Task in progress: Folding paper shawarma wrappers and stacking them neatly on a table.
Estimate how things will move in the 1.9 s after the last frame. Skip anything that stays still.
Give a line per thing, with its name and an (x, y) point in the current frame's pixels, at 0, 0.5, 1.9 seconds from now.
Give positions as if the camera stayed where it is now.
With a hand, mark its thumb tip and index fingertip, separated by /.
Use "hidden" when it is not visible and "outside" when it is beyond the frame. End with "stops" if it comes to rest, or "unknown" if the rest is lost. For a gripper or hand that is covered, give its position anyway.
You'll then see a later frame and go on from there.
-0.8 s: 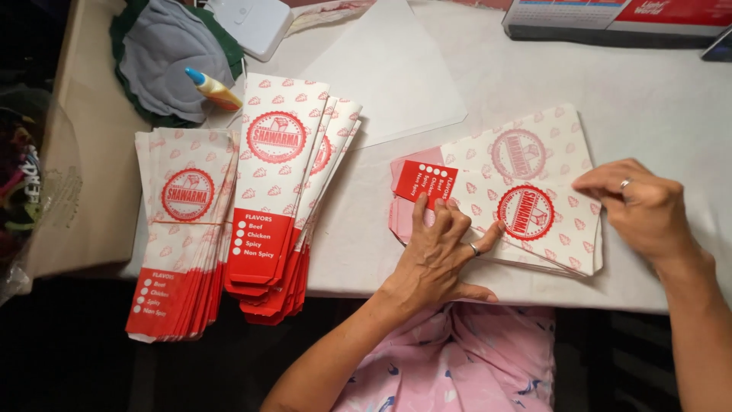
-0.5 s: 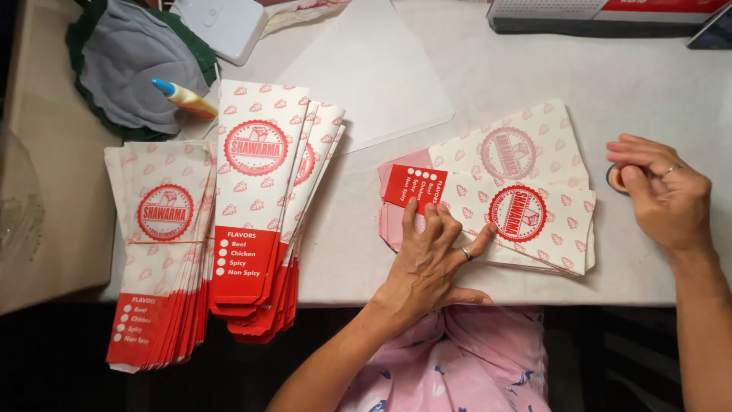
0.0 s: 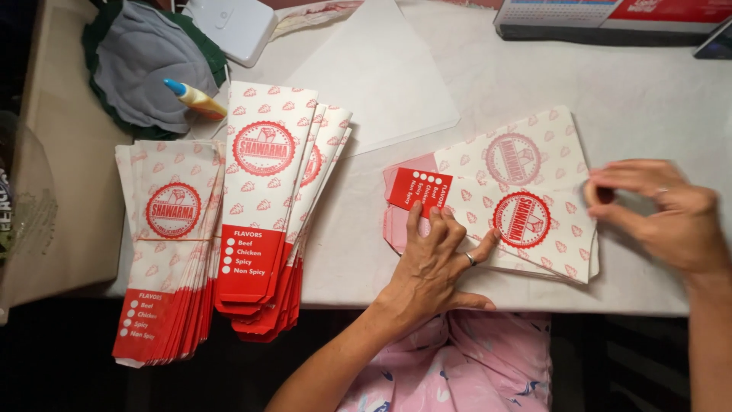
folded red and white shawarma wrapper: (496, 216) (502, 215) (267, 193)
small round tan tape roll: (597, 195) hidden (646, 224)
left hand: (493, 312)/(497, 230) (489, 308)/(482, 250) (306, 257)/(255, 212)
right hand: (591, 212)/(598, 180) (384, 196)/(377, 176) (655, 226)/(684, 205)

